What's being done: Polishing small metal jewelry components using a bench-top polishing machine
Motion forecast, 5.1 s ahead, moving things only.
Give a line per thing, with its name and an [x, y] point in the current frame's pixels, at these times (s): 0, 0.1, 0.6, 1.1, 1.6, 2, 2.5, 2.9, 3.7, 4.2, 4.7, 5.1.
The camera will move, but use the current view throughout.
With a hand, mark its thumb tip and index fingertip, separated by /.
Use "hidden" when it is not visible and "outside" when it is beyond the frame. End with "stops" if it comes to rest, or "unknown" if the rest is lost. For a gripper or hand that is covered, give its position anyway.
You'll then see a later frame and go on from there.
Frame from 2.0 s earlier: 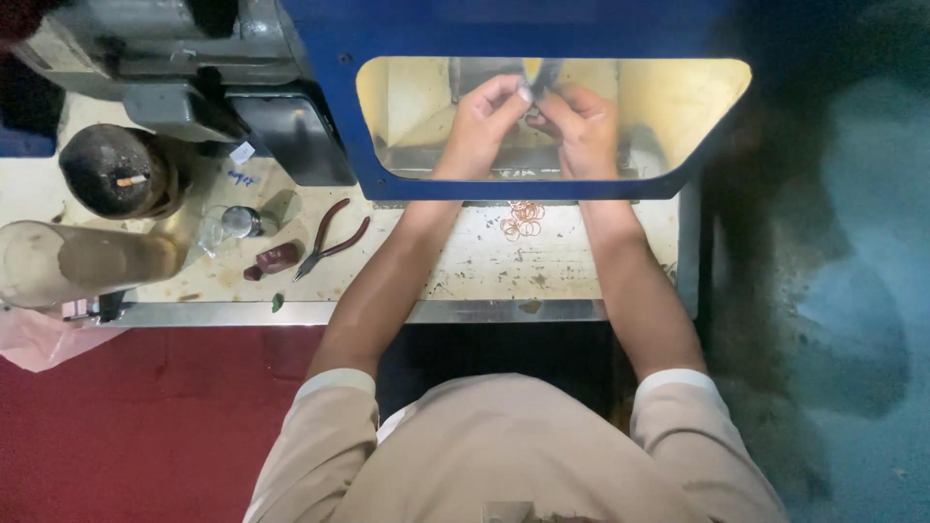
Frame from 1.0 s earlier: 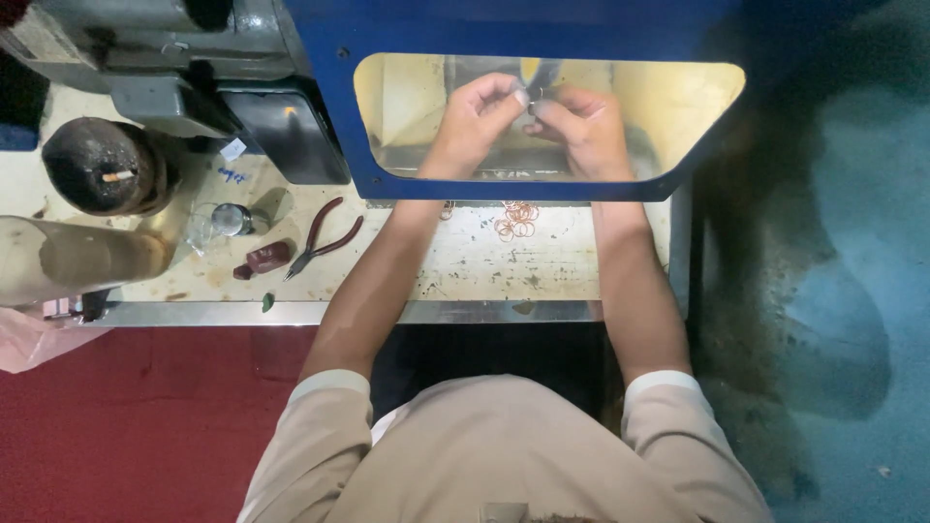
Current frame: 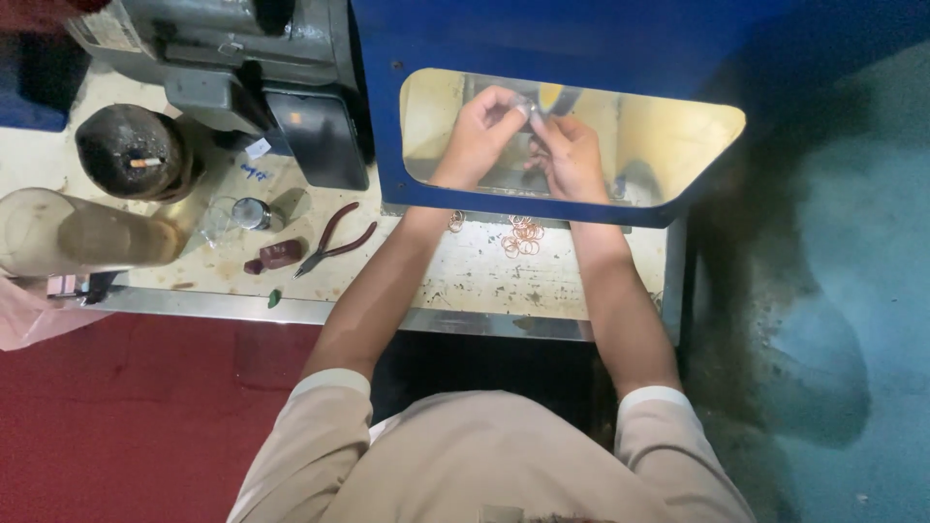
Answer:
small metal ring: [530, 110] [531, 112] [536, 124] [542, 121] [541, 117] [542, 129] [540, 123] [540, 120] [537, 122] [544, 122] stops
left hand: [524, 111]/[524, 115] [522, 115]/[518, 118] [529, 128]/[538, 110] [537, 114]/[547, 110] [535, 113]/[543, 103] [535, 128]/[543, 124] [537, 116]/[539, 125] [538, 116]/[540, 114] [537, 115]/[543, 118] [541, 125]/[548, 122] stops
right hand: [535, 117]/[535, 124] [538, 119]/[535, 124] [537, 135]/[535, 138] [547, 120]/[545, 120] [545, 115]/[544, 121] [541, 132]/[541, 138] [543, 126]/[541, 132] [542, 121]/[544, 120] [538, 128]/[541, 118] [547, 121]/[547, 128] [544, 123]/[543, 126] [553, 127]/[552, 130]

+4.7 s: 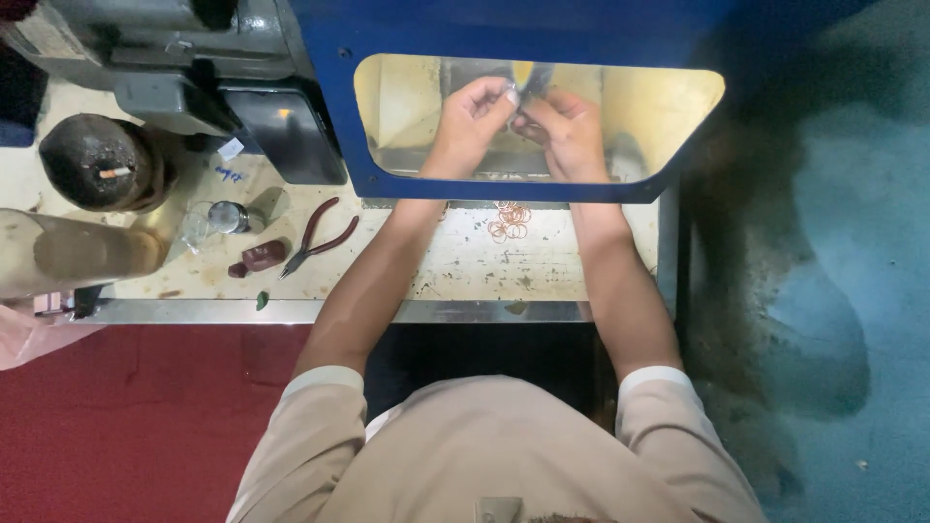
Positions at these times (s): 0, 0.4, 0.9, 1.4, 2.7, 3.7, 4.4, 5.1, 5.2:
small metal ring: [519, 99] [525, 104] [521, 102] [520, 103] [533, 297] [517, 108] [510, 99] [513, 106] [519, 106]
left hand: [517, 96]/[523, 97] [522, 101]/[529, 98] [515, 105]/[519, 107] [517, 99]/[519, 105] [463, 68]/[467, 65] [512, 102]/[517, 111] [502, 97]/[508, 91] [512, 105]/[521, 108] [518, 106]/[529, 104]
right hand: [520, 98]/[520, 101] [531, 102]/[530, 105] [523, 99]/[520, 105] [522, 108]/[520, 101] [538, 309]/[534, 300] [514, 116]/[524, 105] [511, 106]/[513, 101] [519, 110]/[520, 107] [522, 106]/[524, 107]

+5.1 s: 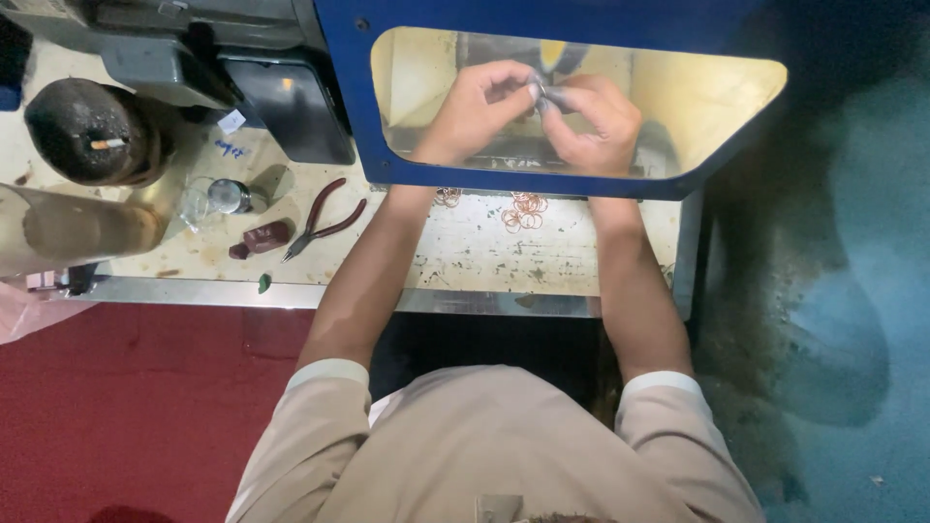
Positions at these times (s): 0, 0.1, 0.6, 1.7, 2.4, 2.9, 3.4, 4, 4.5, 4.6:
small metal ring: [538, 90] [544, 90] [556, 83] [538, 86] [540, 75] [542, 77] [540, 79] [527, 284] stops
left hand: [537, 89]/[545, 92] [543, 89]/[555, 88] [555, 85]/[563, 93] [526, 82]/[531, 84] [532, 77]/[539, 74] [534, 78]/[540, 70] [523, 77]/[532, 77] [504, 60]/[507, 62] stops
right hand: [544, 95]/[546, 91] [548, 91]/[550, 92] [565, 79]/[561, 85] [541, 89]/[551, 75] [545, 77]/[547, 85] [544, 78]/[543, 79] [543, 88]/[539, 92] [526, 283]/[513, 292] stops

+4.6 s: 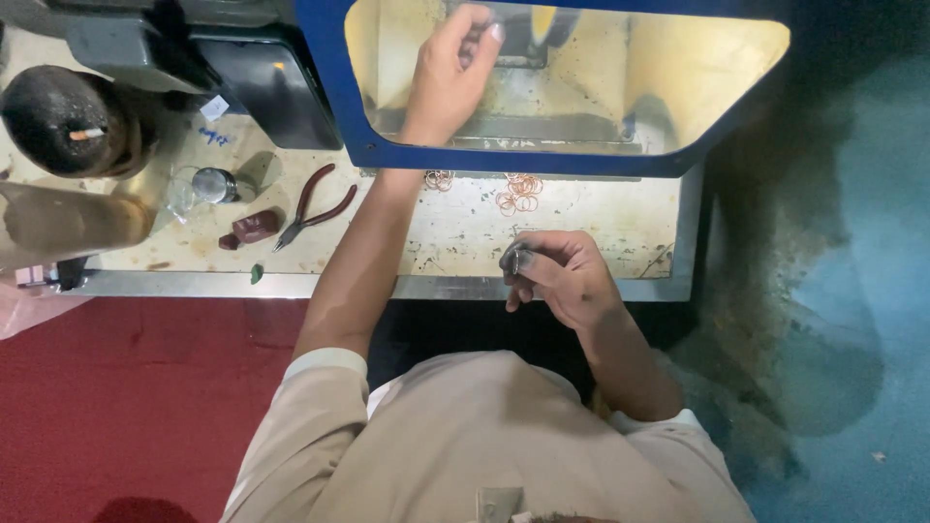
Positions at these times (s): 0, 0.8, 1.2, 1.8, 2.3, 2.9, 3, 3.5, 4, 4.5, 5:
small metal ring: [519, 260] [520, 114] [520, 48] [542, 52] [538, 48] [538, 48] [536, 46] [539, 49] [541, 57] [539, 60] [531, 54]
left hand: [495, 32]/[501, 32] [510, 42]/[515, 51] [512, 48]/[522, 44] [534, 50]/[541, 43] [534, 47]/[544, 39] [531, 43]/[542, 43] [529, 40]/[540, 40] [528, 49]/[534, 31] [530, 45]/[532, 38] [534, 50]/[535, 44] [527, 57]/[527, 47]
right hand: [519, 261]/[501, 269] [516, 150]/[511, 151] [527, 53]/[526, 46] [544, 51]/[547, 59] [543, 48]/[545, 67] [541, 45]/[544, 62] [540, 44]/[545, 64] [537, 59]/[546, 66] [539, 59]/[548, 60] [540, 60]/[544, 73] [530, 67]/[540, 73]

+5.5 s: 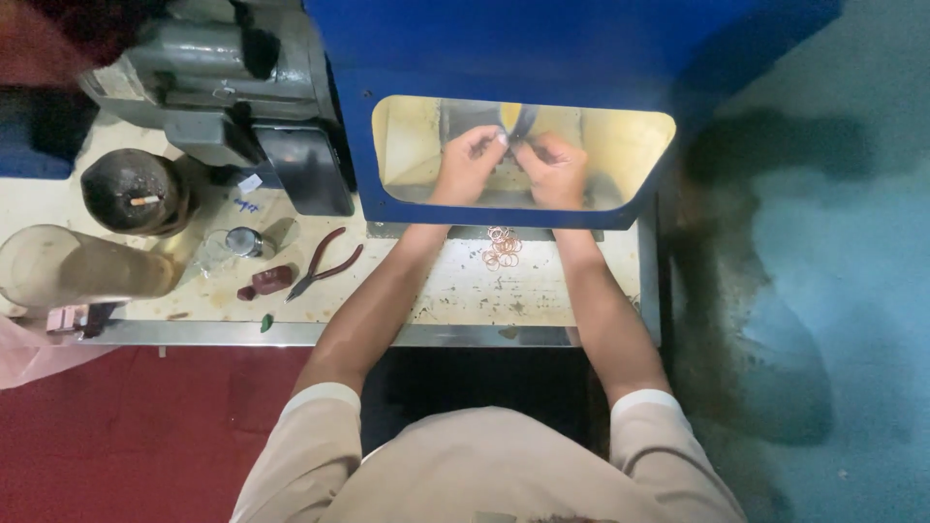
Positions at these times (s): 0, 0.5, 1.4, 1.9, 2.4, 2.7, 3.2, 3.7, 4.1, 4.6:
right hand: [512, 138]/[517, 149] [511, 147]/[519, 147] [508, 136]/[508, 150] [511, 138]/[511, 151] [508, 149]/[513, 149] [507, 148]/[509, 153] [509, 140]/[510, 146] [507, 142]/[506, 153] [502, 149]/[506, 143] [501, 140]/[501, 138]

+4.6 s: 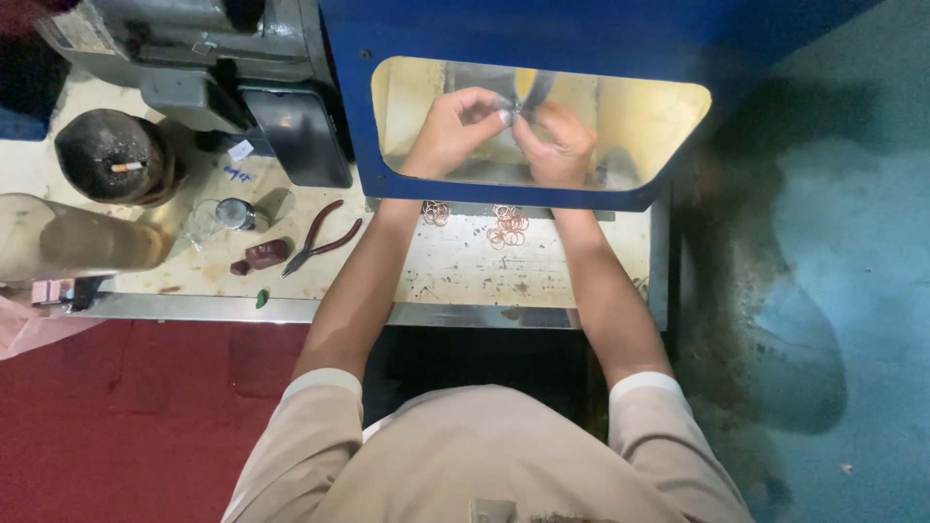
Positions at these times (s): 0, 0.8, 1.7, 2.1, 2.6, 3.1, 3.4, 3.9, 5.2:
small metal ring: [513, 113] [514, 107] [497, 278] [506, 289] [507, 156] [522, 114] [527, 112] [521, 113] [519, 108]
left hand: [508, 115]/[511, 109] [509, 108]/[513, 102] [482, 83]/[480, 90] [482, 84]/[487, 82] [495, 92]/[501, 94] [513, 118]/[521, 111] [519, 113]/[522, 109] [517, 107]/[525, 104] [514, 106]/[517, 99]
right hand: [516, 113]/[515, 111] [514, 107]/[514, 106] [494, 276]/[481, 278] [503, 289]/[489, 291] [507, 160]/[502, 166] [523, 122]/[526, 116] [526, 115]/[524, 117] [526, 113]/[522, 118] [521, 108]/[523, 116]

